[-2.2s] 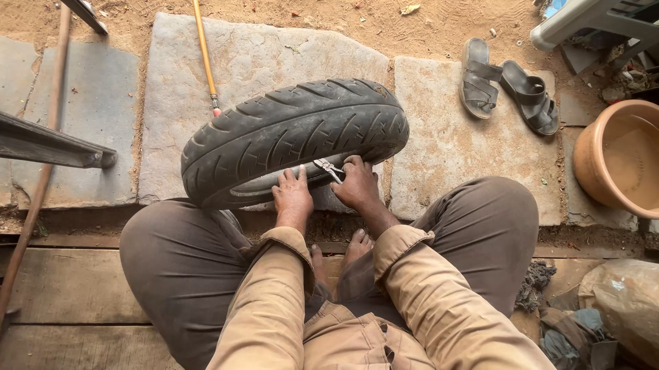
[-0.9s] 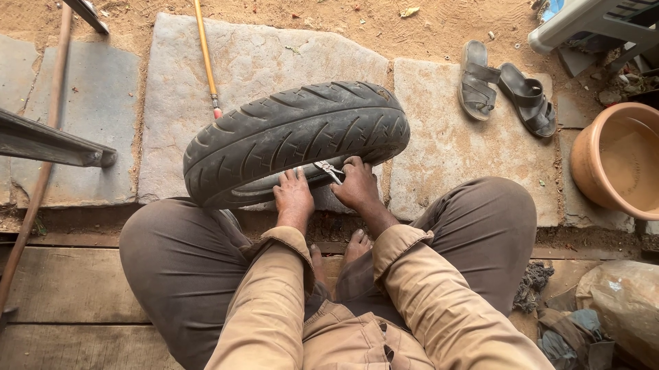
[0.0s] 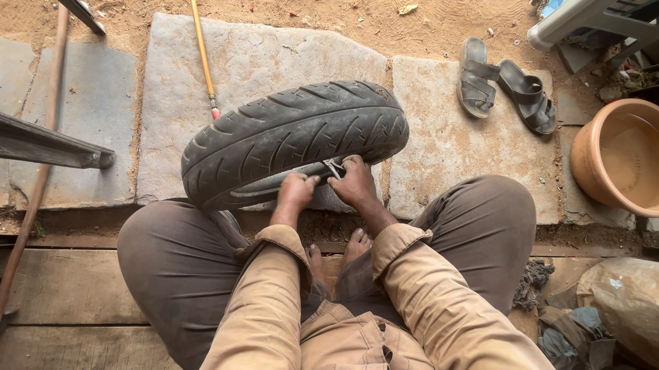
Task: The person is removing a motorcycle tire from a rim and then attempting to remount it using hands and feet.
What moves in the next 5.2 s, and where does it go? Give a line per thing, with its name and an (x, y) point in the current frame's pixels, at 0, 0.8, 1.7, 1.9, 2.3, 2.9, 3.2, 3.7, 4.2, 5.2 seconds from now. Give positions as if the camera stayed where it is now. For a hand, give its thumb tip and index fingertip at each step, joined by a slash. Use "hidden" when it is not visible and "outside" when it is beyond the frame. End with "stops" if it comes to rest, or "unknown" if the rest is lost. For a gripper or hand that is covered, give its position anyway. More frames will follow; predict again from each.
black motorcycle tire: (295, 141) (296, 141) (299, 146) (297, 146) (301, 137) (285, 134) (281, 130) (282, 123) (307, 111) (286, 121)
metal pliers: (334, 168) (334, 168) (341, 165) (340, 165) (345, 162) (337, 196) (345, 191) (340, 214) (371, 199) (388, 186)
left hand: (318, 177)/(310, 183) (324, 212)/(310, 163) (330, 189)/(311, 179) (342, 190)/(322, 182) (329, 181)/(320, 170) (312, 83)/(258, 46) (322, 67)/(265, 39) (281, 51)/(248, 48) (280, 39)/(254, 43) (249, 48)/(235, 52)
right hand: (330, 180)/(342, 170) (330, 180)/(342, 168) (331, 172)/(341, 166) (330, 170)/(343, 162) (335, 167)/(341, 169) (339, 213)/(347, 203) (348, 211)/(359, 203) (345, 232)/(353, 223) (366, 210)/(369, 215) (374, 197)/(377, 195)

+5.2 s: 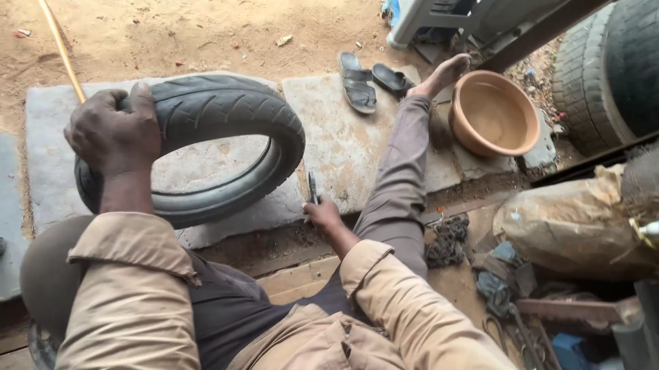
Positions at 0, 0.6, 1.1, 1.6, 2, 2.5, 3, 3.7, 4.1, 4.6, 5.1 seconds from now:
black motorcycle tire: (192, 149) (188, 139) (197, 135) (211, 142) (228, 126) (213, 123) (218, 135) (223, 128) (229, 127) (234, 140) (253, 130)
metal pliers: (313, 191) (291, 186) (323, 187) (310, 181) (359, 121) (356, 136) (351, 164) (329, 171) (349, 158) (338, 167) (350, 162)
left hand: (136, 91)/(123, 98) (142, 84)/(129, 92) (107, 106)/(92, 107) (67, 146)/(109, 144) (86, 136)/(119, 133) (100, 114)/(111, 118) (102, 120)/(113, 127) (123, 85)/(124, 102) (122, 96)/(127, 113) (128, 102)/(146, 112) (141, 93)/(160, 101)
right hand: (303, 204)/(306, 202) (282, 201)/(285, 200) (313, 188)/(313, 189) (310, 164)/(304, 164) (347, 120)/(345, 119) (342, 139)/(346, 133) (336, 169)/(343, 165) (321, 177)/(322, 181) (337, 151)/(332, 150) (331, 163)/(327, 160) (360, 150)/(352, 137)

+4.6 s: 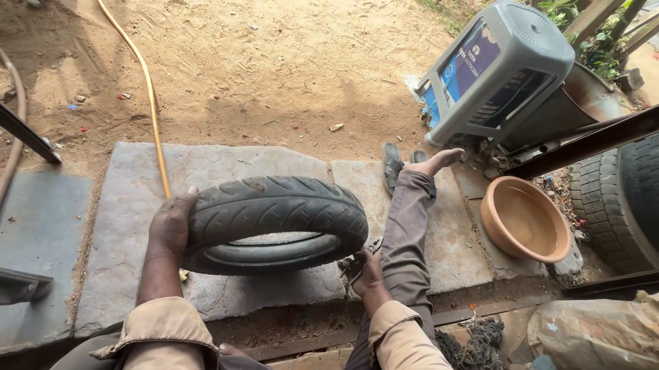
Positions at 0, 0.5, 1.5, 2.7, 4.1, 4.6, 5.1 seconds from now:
black motorcycle tire: (273, 223) (294, 218) (284, 226) (285, 224) (281, 226) (276, 233) (272, 230)
metal pliers: (366, 255) (380, 254) (371, 268) (349, 272) (374, 247) (370, 250) (354, 265)
left hand: (192, 189)/(203, 196) (207, 184)/(219, 189) (214, 182)/(217, 194) (204, 192)/(212, 199) (198, 194)/(201, 197) (194, 203)/(200, 209) (178, 206)/(195, 211)
right hand: (358, 250)/(354, 247) (391, 244)/(383, 229) (361, 261)/(365, 258) (353, 256)/(351, 249) (369, 250)/(364, 235) (362, 250)/(361, 244) (354, 252)/(352, 253)

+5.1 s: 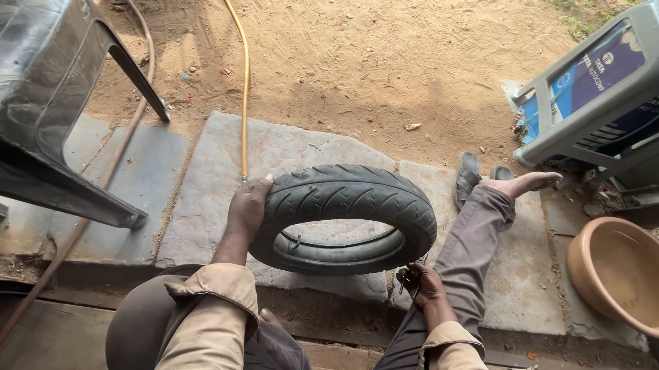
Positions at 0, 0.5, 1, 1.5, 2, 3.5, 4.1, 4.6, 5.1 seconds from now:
metal pliers: (410, 275) (400, 287) (430, 259) (431, 265) (415, 269) (397, 285) (419, 276) (404, 280) (400, 275)
left hand: (268, 177)/(279, 184) (278, 175)/(283, 181) (244, 189)/(261, 197) (270, 180)/(279, 186) (272, 179)/(278, 187) (261, 181)/(272, 191) (252, 182)/(264, 192) (287, 172)/(287, 187) (282, 171)/(281, 184)
right hand: (412, 262)/(410, 263) (401, 271)/(398, 265) (421, 266)/(421, 245) (422, 265)/(419, 254) (416, 259)/(410, 256) (407, 262)/(398, 258) (430, 256)/(420, 252) (416, 260)/(406, 257) (412, 255)/(402, 256)

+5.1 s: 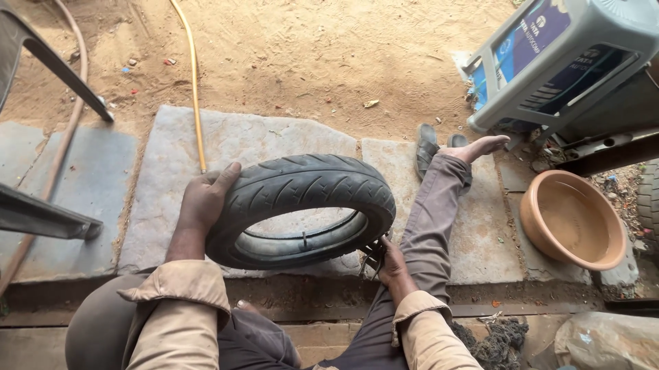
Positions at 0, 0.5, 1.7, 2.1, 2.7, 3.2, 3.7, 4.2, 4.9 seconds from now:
black motorcycle tire: (301, 211) (308, 211) (306, 205) (305, 206) (287, 202) (283, 202) (288, 204) (310, 199) (312, 191)
metal pliers: (373, 254) (421, 241) hidden hidden hidden hidden hidden hidden hidden
metal wheel rim: hidden hidden hidden hidden hidden hidden (111, 293) (56, 282) (223, 261)
left hand: (237, 167)/(238, 180) (259, 168)/(253, 170) (265, 155)/(257, 154) (267, 160)/(259, 158) (36, 235)/(32, 239) outside (112, 367)/outside (46, 284)/(45, 284) (166, 237)/(183, 236)
right hand: (382, 234)/(373, 235) (427, 226)/(418, 220) (454, 317)/(465, 318) (367, 170)/(375, 150) (337, 163)/(348, 148) (336, 160)/(346, 147) (329, 161)/(341, 145) (334, 152)/(348, 137) (324, 130)/(339, 124)

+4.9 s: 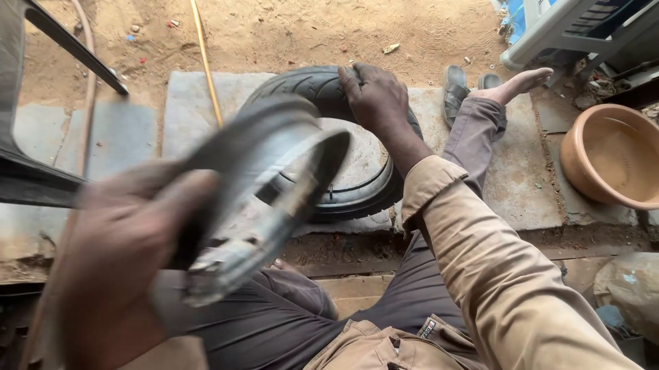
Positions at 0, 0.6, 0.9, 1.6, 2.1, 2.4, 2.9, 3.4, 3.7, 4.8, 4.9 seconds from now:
black motorcycle tire: (332, 139) (302, 139) (295, 138) (300, 141) (302, 138) (311, 138) (309, 140) (306, 139) (308, 136) (312, 151) (314, 161)
metal wheel rim: (257, 200) (317, 196) (326, 187) (321, 184) (315, 188) (324, 174) (322, 166) (325, 164) (324, 161) (324, 173) (329, 180)
left hand: (201, 177)/(215, 178) (312, 176)/(308, 186) (327, 174)/(314, 176) (338, 161)/(325, 160) (333, 176)/(330, 156) (303, 171)/(302, 153) (308, 172)/(298, 138) (303, 145)/(294, 126) (303, 141)/(297, 122) (296, 167)/(296, 167) (298, 166)/(299, 165)
right hand: (340, 71)/(355, 66) (340, 73)/(349, 69) (324, 79)/(338, 67) (313, 84)/(328, 67) (318, 78)/(332, 65) (336, 72)/(344, 64) (339, 79)/(346, 68) (332, 80)/(341, 65) (338, 72)/(347, 62) (317, 86)/(328, 109) (313, 94)/(322, 115)

